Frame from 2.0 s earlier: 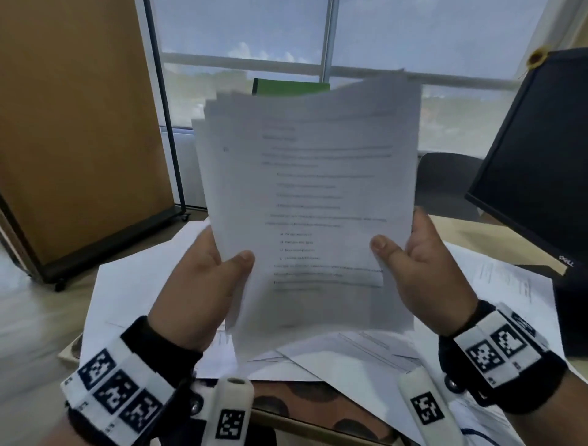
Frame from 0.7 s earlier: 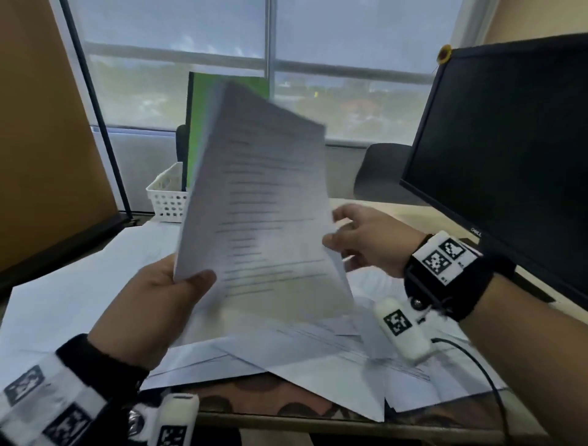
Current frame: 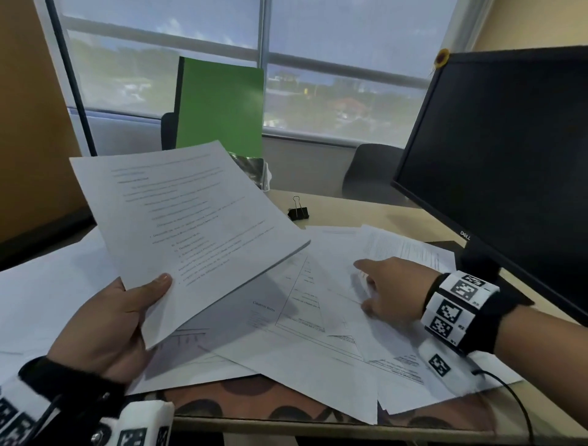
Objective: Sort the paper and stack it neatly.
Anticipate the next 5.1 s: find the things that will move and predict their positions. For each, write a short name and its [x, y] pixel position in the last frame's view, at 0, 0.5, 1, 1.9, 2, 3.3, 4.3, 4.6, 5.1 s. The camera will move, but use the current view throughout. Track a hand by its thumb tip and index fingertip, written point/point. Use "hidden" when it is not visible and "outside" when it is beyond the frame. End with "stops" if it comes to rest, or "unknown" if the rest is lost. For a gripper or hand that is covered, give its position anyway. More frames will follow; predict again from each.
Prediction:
stack of printed white papers: [186, 228] [200, 240] [193, 238] [197, 241] [197, 242] [189, 257] [244, 231] [235, 233] [160, 219]
paper with two-column text: [400, 265] [380, 267] [370, 277] [369, 286] [368, 288] [209, 233] [241, 232] [236, 234] [158, 219]
left hand: [170, 275]/[187, 251] [176, 279]/[187, 261] [174, 277]/[187, 260] [173, 278]/[185, 258] [173, 277]/[187, 258] [191, 292]/[203, 260] [186, 260]/[149, 234] [189, 277]/[171, 247] [132, 274]/[131, 254]
right hand: [361, 304]/[355, 267] [357, 289]/[363, 288] [387, 295]/[394, 299] [364, 355]/[355, 334] [366, 356]/[344, 328] [168, 300]/[214, 313] [315, 251]/[315, 220] [301, 253]/[302, 220] [361, 239]/[380, 251]

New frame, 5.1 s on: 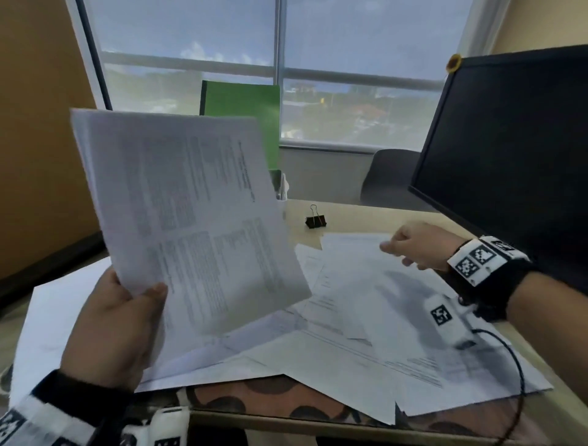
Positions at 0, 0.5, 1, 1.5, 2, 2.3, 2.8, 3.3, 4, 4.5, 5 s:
stack of printed white papers: [188, 230] [162, 230] [164, 229] [165, 226] [169, 226] [170, 228] [172, 228] [171, 231] [171, 228] [179, 233] [187, 235]
paper with two-column text: [188, 230] [162, 230] [164, 229] [165, 226] [169, 226] [170, 228] [172, 228] [171, 231] [171, 228] [179, 233] [187, 235]
papers titled Publication, Distribution: [381, 285] [379, 284] [363, 290] [358, 281] [364, 284] [377, 285] [378, 245] [373, 311] [356, 302] [369, 272] [374, 280]
left hand: [165, 279]/[164, 261] [160, 288]/[163, 254] [157, 292]/[159, 259] [158, 290]/[158, 253] [163, 288]/[161, 257] [163, 289]/[161, 256] [163, 285]/[160, 255] [163, 289]/[164, 259] [164, 286]/[160, 253] [168, 288]/[164, 255] [171, 287]/[168, 255]
right hand: [377, 244]/[397, 256] [389, 286]/[422, 270] [361, 302]/[395, 293] [350, 345]/[354, 294] [366, 324]/[374, 302] [363, 325]/[382, 302] [416, 220]/[412, 199] [391, 287]/[409, 277] [381, 282]/[399, 274] [405, 247]/[423, 204] [391, 254]/[402, 240]

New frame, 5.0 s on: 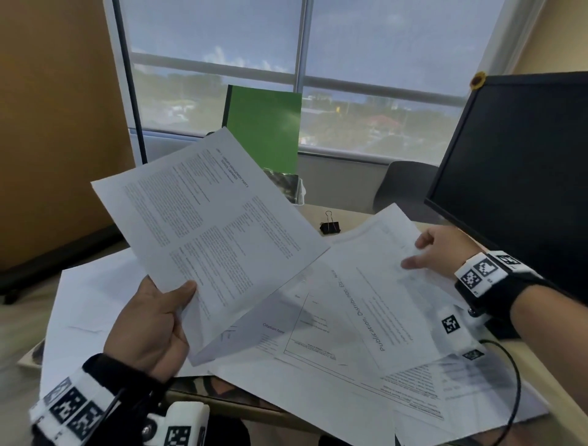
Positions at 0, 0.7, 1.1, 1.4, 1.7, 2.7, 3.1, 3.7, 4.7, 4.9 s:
stack of printed white papers: [210, 232] [207, 229] [215, 243] [230, 256] [290, 239] [273, 239] [239, 232] [152, 208] [176, 216] [183, 214]
paper with two-column text: [210, 232] [207, 229] [215, 243] hidden hidden hidden hidden hidden hidden hidden
papers titled Publication, Distribution: [386, 290] [385, 193] [337, 216] [303, 233] [295, 225] [273, 239] [239, 232] [152, 208] [176, 216] [183, 214]
papers titled Statement of Responsibility: hidden [403, 322] [403, 322] [403, 322] [403, 322] [403, 322] [403, 322] [375, 304] [399, 200] [404, 185]
left hand: [191, 280]/[191, 249] [186, 269]/[185, 238] [187, 278]/[190, 241] [226, 295]/[239, 255] [186, 238]/[239, 245] [214, 305]/[218, 272] [187, 280]/[199, 272] [139, 272]/[150, 252] [159, 270]/[167, 250] [157, 264]/[161, 248]
right hand: [405, 265]/[416, 251] [436, 172]/[434, 166] unknown

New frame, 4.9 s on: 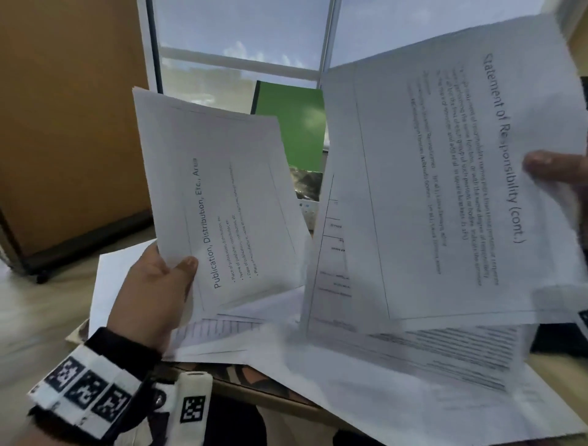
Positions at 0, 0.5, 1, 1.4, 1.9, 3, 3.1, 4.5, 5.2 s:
stack of printed white papers: [221, 207] [269, 248] [325, 243] [349, 215] [355, 251] [182, 161] [175, 171] [278, 225] [360, 211]
papers titled Statement of Responsibility: [450, 189] [357, 241] [358, 201] [383, 177] [366, 253] [182, 161] [176, 171] [281, 225] hidden
papers titled Citation format: [358, 386] [358, 386] [358, 386] [358, 386] [358, 386] [341, 350] [339, 349] [390, 292] [380, 232]
left hand: [194, 254]/[199, 239] [261, 316]/[289, 301] [265, 272]/[273, 260] [282, 286]/[277, 217] [280, 264]/[289, 218] [154, 231]/[142, 219] [146, 238]/[131, 235] [240, 269]/[248, 239] [295, 263]/[296, 235]
right hand: [511, 160]/[507, 131] [398, 208]/[394, 204] [390, 224]/[384, 201] [389, 228]/[411, 200] [402, 250]/[414, 214] [397, 297]/[427, 297] [395, 310]/[418, 296] [397, 202]/[395, 192] [437, 184]/[441, 179]

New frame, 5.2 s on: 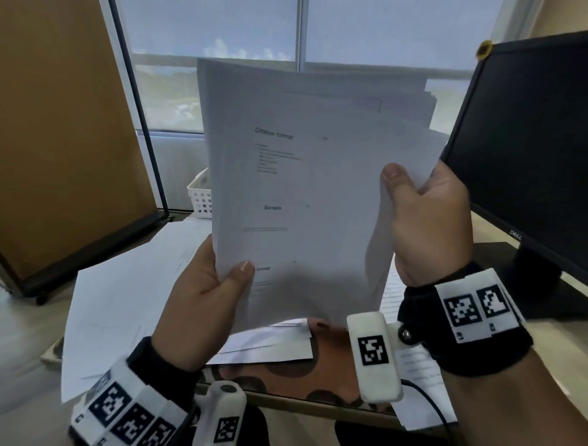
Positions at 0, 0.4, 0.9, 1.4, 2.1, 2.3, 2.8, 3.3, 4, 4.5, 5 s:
stack of printed white papers: [314, 198] [306, 231] [311, 228] [284, 223] [172, 200] [176, 200] [186, 205] [185, 206] [180, 205] [187, 209] [214, 211]
papers titled Citation format: [317, 216] [304, 231] [311, 228] [284, 224] [172, 200] [176, 201] [186, 205] [185, 207] [180, 205] [186, 209] [214, 211]
papers with double-spaced paragraphs: [418, 377] [418, 377] [418, 377] [418, 377] [424, 323] [424, 320] [414, 280] [402, 332] [404, 347] [402, 319] [393, 220]
left hand: [253, 257]/[255, 229] [243, 272]/[230, 241] [246, 272]/[244, 251] [229, 274]/[232, 252] [174, 274]/[163, 246] [176, 274]/[166, 247] [181, 274]/[174, 246] [179, 275]/[171, 249] [181, 273]/[170, 247] [183, 272]/[173, 247] [205, 267]/[201, 239]
right hand: [389, 162]/[391, 156] [361, 252]/[358, 226] [365, 259]/[361, 239] [348, 251]/[349, 235] [423, 291]/[448, 292] [433, 289]/[447, 285] [435, 219]/[432, 216] [404, 263]/[411, 267] [400, 302]/[411, 293] [407, 269]/[415, 255] [445, 170]/[422, 147]

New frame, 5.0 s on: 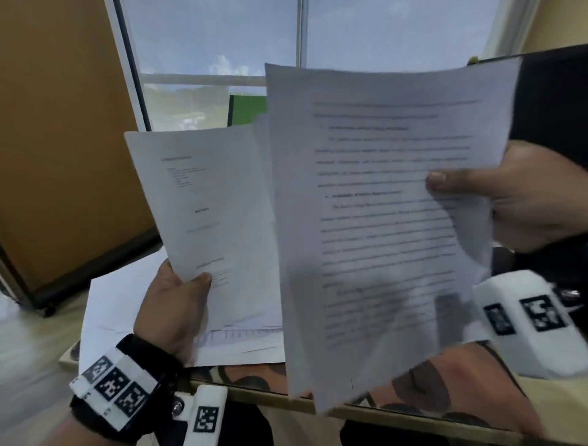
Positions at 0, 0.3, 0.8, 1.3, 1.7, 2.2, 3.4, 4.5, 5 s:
stack of printed white papers: [221, 221] [300, 212] [345, 192] [350, 236] [344, 244] [409, 193] [400, 203] [419, 175] [388, 183]
papers with double-spaced paragraphs: [381, 225] [324, 258] [354, 223] [350, 235] [344, 244] [409, 193] [400, 202] [423, 174] [394, 182]
white sheet with sparse text: hidden hidden [208, 275] [208, 275] [208, 275] [253, 282] [243, 172] [363, 128] hidden
left hand: [212, 274]/[208, 247] [275, 276]/[273, 253] [289, 275]/[293, 234] [280, 292]/[279, 264] [285, 289]/[291, 265] [240, 287]/[242, 268] [220, 144]/[217, 144] [354, 194]/[355, 166] [326, 210]/[320, 188]
right hand: [429, 180]/[409, 159] [379, 195]/[395, 185] [425, 181]/[423, 193] [408, 273]/[408, 242] [382, 272]/[380, 255] [424, 226]/[404, 216] [412, 233]/[398, 216] [421, 222]/[404, 205] [417, 217]/[421, 200]

